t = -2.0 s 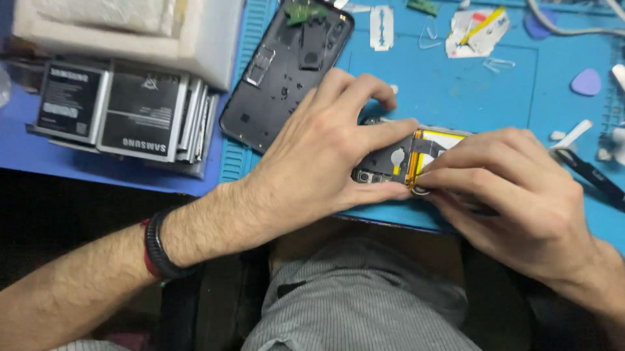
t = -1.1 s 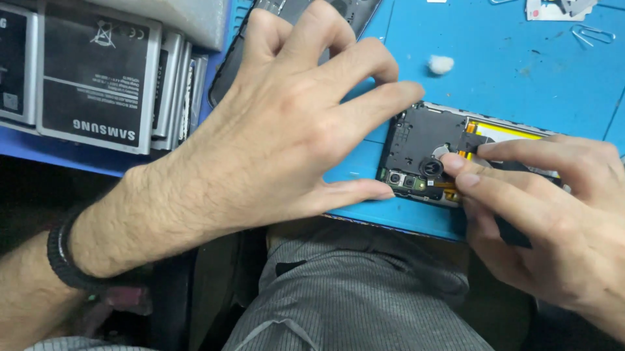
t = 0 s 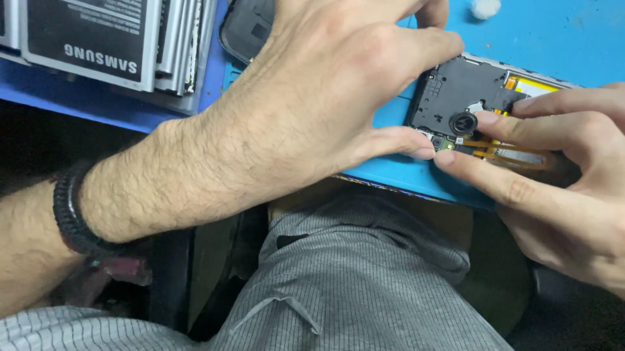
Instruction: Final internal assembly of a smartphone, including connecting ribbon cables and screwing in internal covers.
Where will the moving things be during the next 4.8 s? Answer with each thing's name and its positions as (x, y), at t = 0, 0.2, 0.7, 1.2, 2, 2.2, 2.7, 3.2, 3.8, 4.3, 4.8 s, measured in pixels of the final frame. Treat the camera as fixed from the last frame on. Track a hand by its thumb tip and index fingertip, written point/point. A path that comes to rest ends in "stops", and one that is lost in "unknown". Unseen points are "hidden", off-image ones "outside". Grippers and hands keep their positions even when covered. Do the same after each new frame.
round fingerprint sensor with orange ribbon cable: (463, 123) (463, 123) (458, 114) (455, 112) (466, 103) (480, 95) (514, 84) (511, 74) (507, 86) (484, 105) (496, 111)
left hand: (431, 164)/(429, 67) (423, 170)/(419, 72) (420, 178)/(405, 105) (405, 116)/(411, 98) (411, 125)/(390, 113) (425, 129)/(395, 99) (462, 157)/(463, 29) (458, 139)/(401, 76) (469, 148)/(483, 52) (434, 161)/(484, 37) (422, 158)/(461, 53)
right hand: (493, 158)/(445, 157) (483, 164)/(444, 155) (490, 175)/(455, 153) (515, 172)/(456, 154) (509, 190)/(455, 160) (508, 191)/(455, 160) (513, 193)/(461, 157) (501, 180)/(457, 152) (492, 193)/(456, 159) (509, 183)/(456, 161) (509, 172)/(460, 150)

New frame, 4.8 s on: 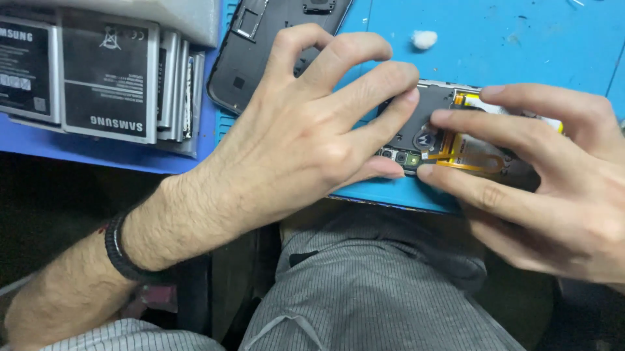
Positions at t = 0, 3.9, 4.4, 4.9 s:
round fingerprint sensor with orange ribbon cable: (425, 141) (421, 120) stops
black precision screwdriver: hidden hidden (612, 94) (548, 92)
left hand: (396, 178)/(402, 91) outside/(193, 35) (361, 70)/(391, 89) (410, 99)/(408, 96)

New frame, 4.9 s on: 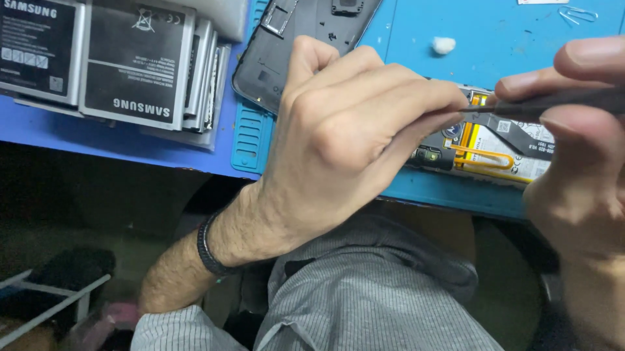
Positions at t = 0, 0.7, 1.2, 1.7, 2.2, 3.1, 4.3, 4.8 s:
black precision screwdriver: (561, 105) (534, 128) (526, 121) (517, 128) (513, 127) (519, 125) hidden hidden
tiny black screw: (461, 110) (434, 133) (431, 132) (422, 134) (425, 133) (429, 132) (404, 130) (404, 130)
left hand: (463, 104)/(458, 102) (440, 120)/(423, 133) (449, 159)/(405, 142) (457, 235)/(477, 192) (476, 188)/(494, 150) (479, 176)/(497, 144) (314, 57)/(341, 57) outside/(276, 44)
right hand: (588, 99)/(557, 71) (550, 136)/(530, 124) (496, 129)/(481, 131) (551, 137)/(518, 151) (520, 115)/(493, 107) (483, 131)/(523, 103) unknown

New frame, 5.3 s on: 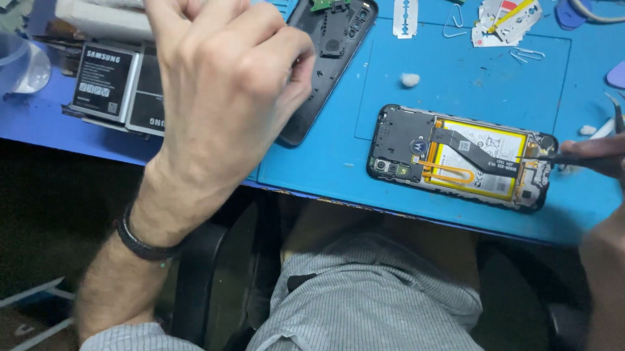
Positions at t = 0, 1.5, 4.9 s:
black precision screwdriver: (586, 160) (592, 139) (569, 119)
left hand: (292, 29)/(290, 58) (452, 116)/(459, 121) (446, 116)/(445, 119)
right hand: (601, 170)/(568, 153) outside/(612, 113) outside/(588, 94)

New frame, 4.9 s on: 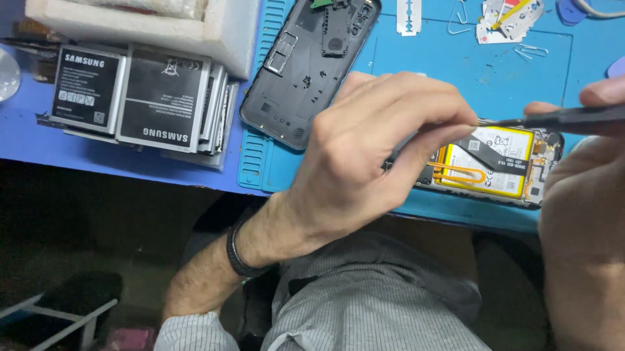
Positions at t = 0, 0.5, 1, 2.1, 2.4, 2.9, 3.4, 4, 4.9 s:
black precision screwdriver: (571, 119) (498, 92) (488, 92) (466, 97) (471, 93) (465, 88) (483, 95) (473, 83) (562, 145)
tiny black screw: (478, 124) (404, 120) (401, 120) (391, 124) (395, 125) (388, 125) hidden hidden (401, 124)
left hand: (462, 124)/(460, 126) (374, 111)/(403, 113) (365, 110)/(396, 114) (418, 232)/(415, 147) (418, 223)/(416, 147) (414, 221)/(415, 149) (417, 218)/(415, 148) (417, 226)/(416, 146) (286, 55)/(295, 83)
right hand: outside/(587, 93) (460, 85)/(514, 59) (444, 80)/(459, 86) (485, 96)/(476, 57) (471, 85)/(476, 55) (439, 99)/(469, 51) (429, 96)/(456, 77) (428, 85)/(495, 21) (596, 133)/(566, 124)

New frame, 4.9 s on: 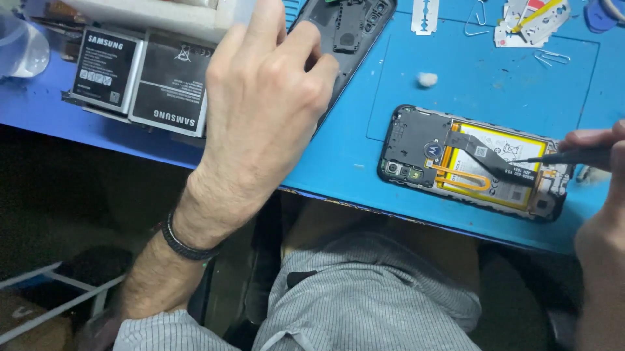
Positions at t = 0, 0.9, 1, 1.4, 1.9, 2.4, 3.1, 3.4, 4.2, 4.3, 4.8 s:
black precision screwdriver: (581, 157) (582, 155) (582, 155) (585, 157) outside outside (597, 81) (531, 62) (482, 84) (470, 81) (501, 72)
tiny black screw: hidden hidden hidden hidden hidden (480, 121) (455, 110) (429, 95) (420, 106) (416, 105) (423, 110)
left hand: (298, 45)/(304, 74) (293, 41)/(309, 70) (281, 39)/(309, 58) (300, 36)/(321, 38) (464, 104)/(448, 133) (475, 129)/(466, 127) (448, 107)/(442, 111) (393, 94)/(427, 87) (406, 87)/(395, 113) (412, 88)/(396, 111) (398, 220)/(411, 148)
right hand: (619, 146)/(588, 135) (619, 143)/(595, 130) (619, 143)/(589, 135) outside/(608, 129) (614, 97)/outside (585, 101)/outside (520, 64)/(547, 72) (494, 63)/outside (453, 92)/(520, 35) (476, 93)/(506, 44) (457, 71)/(501, 63)

